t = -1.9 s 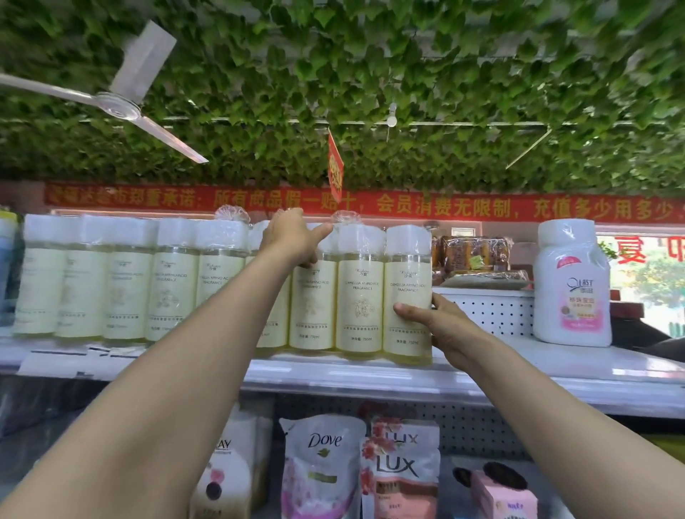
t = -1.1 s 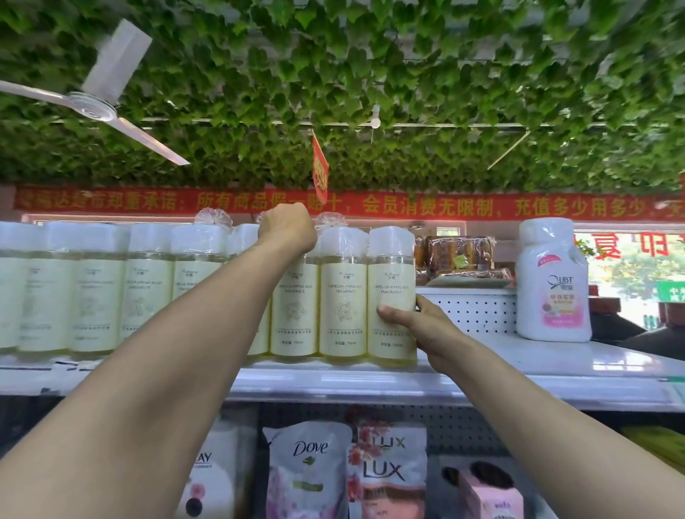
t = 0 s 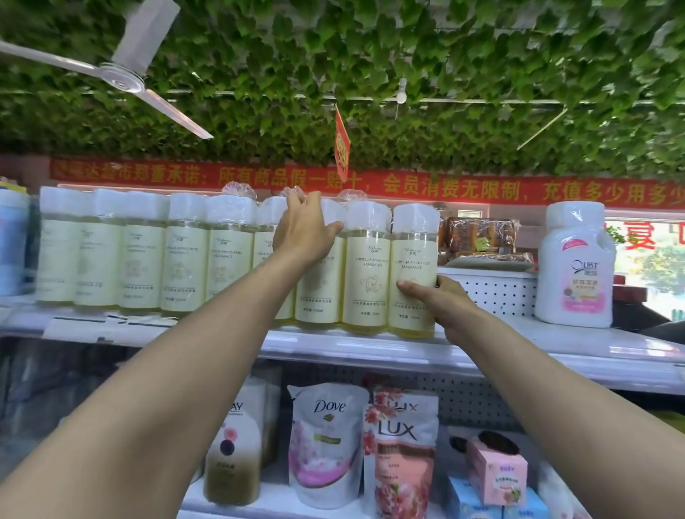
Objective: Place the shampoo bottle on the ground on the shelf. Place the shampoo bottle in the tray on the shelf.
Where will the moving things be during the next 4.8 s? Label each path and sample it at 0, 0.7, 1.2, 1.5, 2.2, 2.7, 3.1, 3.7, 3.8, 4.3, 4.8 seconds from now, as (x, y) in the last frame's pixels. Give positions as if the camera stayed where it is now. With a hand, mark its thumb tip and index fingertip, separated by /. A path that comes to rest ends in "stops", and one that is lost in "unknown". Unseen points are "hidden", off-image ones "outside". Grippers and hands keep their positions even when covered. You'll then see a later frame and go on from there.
left hand: (340, 221)/(320, 201) (346, 290)/(319, 275) (319, 485)/(311, 469) outside outside outside outside outside outside outside outside
right hand: (396, 282)/(405, 279) (397, 300)/(430, 296) (346, 487)/(391, 450) outside outside outside outside outside outside outside outside

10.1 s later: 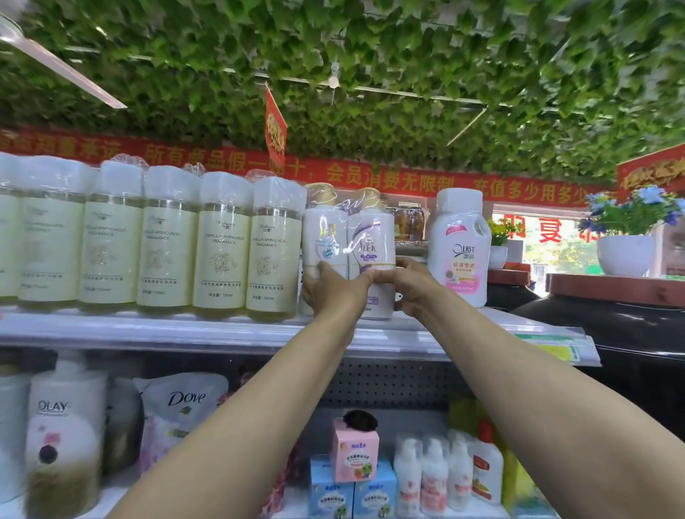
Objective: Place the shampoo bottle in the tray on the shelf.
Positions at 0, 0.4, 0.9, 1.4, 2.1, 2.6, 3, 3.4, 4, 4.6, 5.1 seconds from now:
twin pack of white pump shampoo bottles: (349, 257) (346, 255) (336, 258) (306, 272) stops
left hand: (369, 265)/(324, 263) (370, 267)/(343, 270) (312, 273)/(295, 272) (173, 334)/(174, 330) outside outside outside outside outside outside outside
right hand: (364, 276)/(375, 263) (361, 276)/(373, 264) (358, 268)/(373, 257) (235, 324)/(280, 308) outside outside outside outside outside outside outside

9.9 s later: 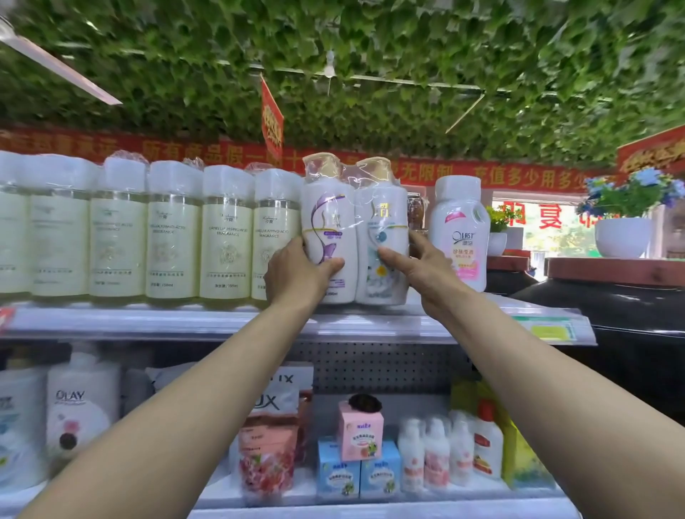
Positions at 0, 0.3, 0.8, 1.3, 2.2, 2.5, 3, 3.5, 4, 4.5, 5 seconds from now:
twin pack of white pump shampoo bottles: (354, 237) (354, 237) (359, 237) (354, 245) (346, 245) (344, 241) (332, 260) stops
left hand: (343, 256)/(315, 244) (344, 266)/(300, 224) (347, 277)/(308, 220) (359, 287)/(334, 244) (358, 268)/(321, 248) (344, 266)/(319, 251) (227, 302)/(217, 288) (71, 434)/(72, 423) outside outside outside
right hand: (378, 249)/(388, 231) (375, 269)/(392, 238) (384, 275)/(398, 242) (367, 278)/(392, 255) (354, 274)/(382, 259) (363, 269)/(391, 259) (281, 303)/(329, 286) (127, 454)/(188, 430) outside outside outside

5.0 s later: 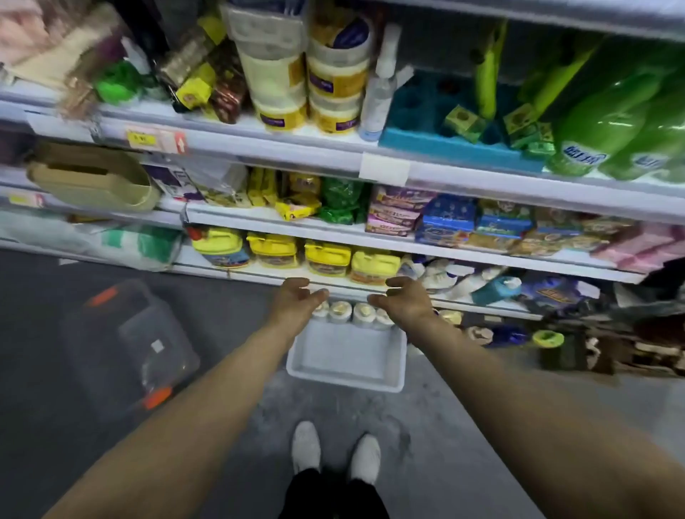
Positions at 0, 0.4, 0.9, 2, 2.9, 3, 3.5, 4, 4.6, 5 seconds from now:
twin pack of white pump shampoo bottles: (331, 311) (331, 311) (331, 311) (326, 316) (307, 277) (307, 261) (333, 101) hidden hidden hidden
left hand: (327, 293)/(312, 287) (324, 308)/(315, 310) (316, 321)/(306, 314) (318, 328)/(311, 307) (290, 285)/(274, 249) (288, 268)/(268, 229) outside unknown
right hand: (365, 297)/(385, 284) (360, 313)/(373, 305) (341, 323)/(354, 311) (331, 327)/(347, 312) (323, 288)/(342, 254) (329, 272)/(347, 234) outside unknown

